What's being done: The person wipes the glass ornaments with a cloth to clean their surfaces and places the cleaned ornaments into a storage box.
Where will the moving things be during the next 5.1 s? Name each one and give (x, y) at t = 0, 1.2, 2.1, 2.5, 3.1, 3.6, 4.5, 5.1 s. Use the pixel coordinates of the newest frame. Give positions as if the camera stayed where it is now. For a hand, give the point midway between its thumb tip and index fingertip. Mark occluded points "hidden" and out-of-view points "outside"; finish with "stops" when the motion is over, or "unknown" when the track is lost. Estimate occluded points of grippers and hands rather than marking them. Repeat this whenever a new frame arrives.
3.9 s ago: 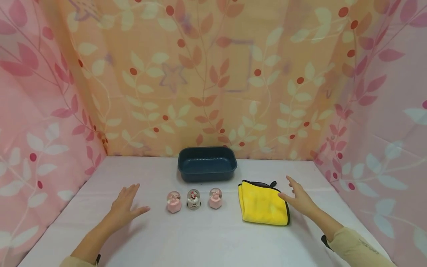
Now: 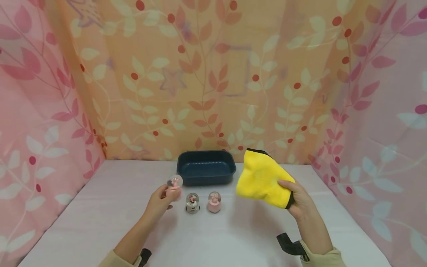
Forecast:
pink-based glass snow globe: (175, 188) (194, 181) (208, 181) (211, 185) (211, 190) (217, 199) (215, 190) (214, 194)
yellow cloth with black trim: (264, 179) (246, 178) (239, 177) (227, 176) (220, 180) (226, 181) (235, 180) (224, 180)
left hand: (175, 189) (194, 184) (211, 183) (212, 183) (215, 185) (221, 195) (213, 189) (217, 191)
right hand: (277, 177) (259, 174) (250, 172) (230, 180) (218, 181) (230, 175) (240, 179) (222, 184)

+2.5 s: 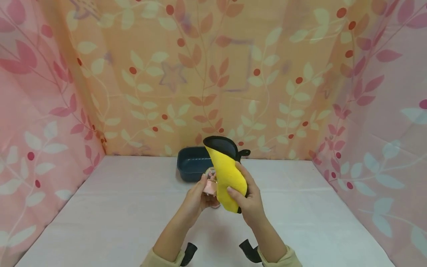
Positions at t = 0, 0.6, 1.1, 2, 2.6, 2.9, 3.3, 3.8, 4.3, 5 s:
pink-based glass snow globe: (211, 182) (212, 186) (218, 196) (215, 186) (214, 190) (217, 193) (219, 195) (216, 186) (214, 188) (218, 192)
yellow cloth with black trim: (228, 174) (220, 177) (226, 178) (235, 177) (224, 177) (226, 175) (227, 175) (239, 175) (228, 176) (231, 175)
left hand: (212, 180) (216, 182) (222, 192) (213, 186) (217, 187) (219, 190) (220, 193) (213, 183) (219, 187) (219, 192)
right hand: (230, 177) (218, 178) (231, 172) (240, 176) (222, 181) (228, 172) (233, 170) (244, 173) (227, 181) (237, 171)

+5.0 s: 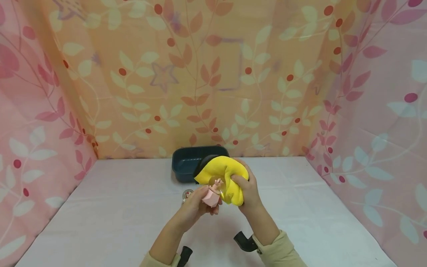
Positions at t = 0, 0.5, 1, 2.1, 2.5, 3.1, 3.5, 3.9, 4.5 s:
pink-based glass snow globe: (213, 192) (212, 188) (210, 191) (212, 191) (211, 191) (208, 184) (203, 189) (203, 190) (208, 192)
yellow cloth with black trim: (225, 174) (232, 173) (221, 177) (222, 177) (220, 180) (231, 176) (218, 178) (217, 179) (221, 177)
left hand: (214, 192) (212, 189) (209, 184) (212, 194) (212, 191) stops
right hand: (231, 170) (240, 169) (220, 183) (228, 170) (225, 173) (236, 176) (216, 189) (216, 186) (224, 176)

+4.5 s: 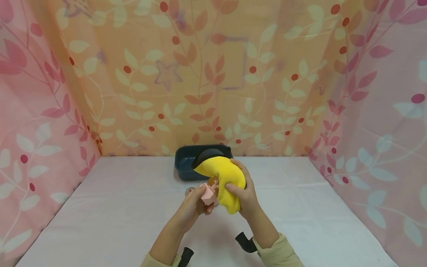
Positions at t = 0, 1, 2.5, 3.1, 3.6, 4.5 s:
pink-based glass snow globe: (211, 191) (211, 183) (211, 182) (208, 180) stops
left hand: (212, 189) (207, 180) (209, 179) (202, 174) (207, 177) (205, 180)
right hand: (227, 175) (237, 169) (230, 164) (233, 166) (225, 171) (230, 170)

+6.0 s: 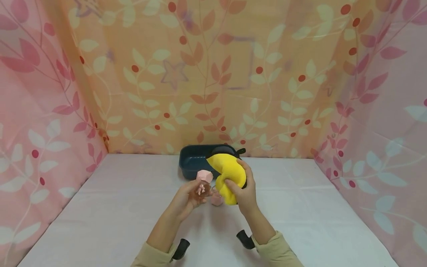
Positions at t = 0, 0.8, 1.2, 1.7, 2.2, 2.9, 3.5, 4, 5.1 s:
yellow cloth with black trim: (229, 173) (218, 178) (221, 178) (226, 176) (221, 178) (228, 176) (221, 177) (224, 175) (221, 177)
right hand: (230, 171) (217, 176) (224, 172) (232, 172) (221, 181) (233, 171) (219, 179) (229, 170) (219, 178)

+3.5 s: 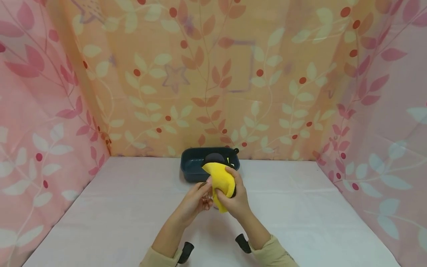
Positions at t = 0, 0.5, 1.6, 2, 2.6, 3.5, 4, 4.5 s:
right hand: (220, 181) (230, 173) (220, 180) (225, 177) (236, 173) (224, 180) (224, 174) (224, 174)

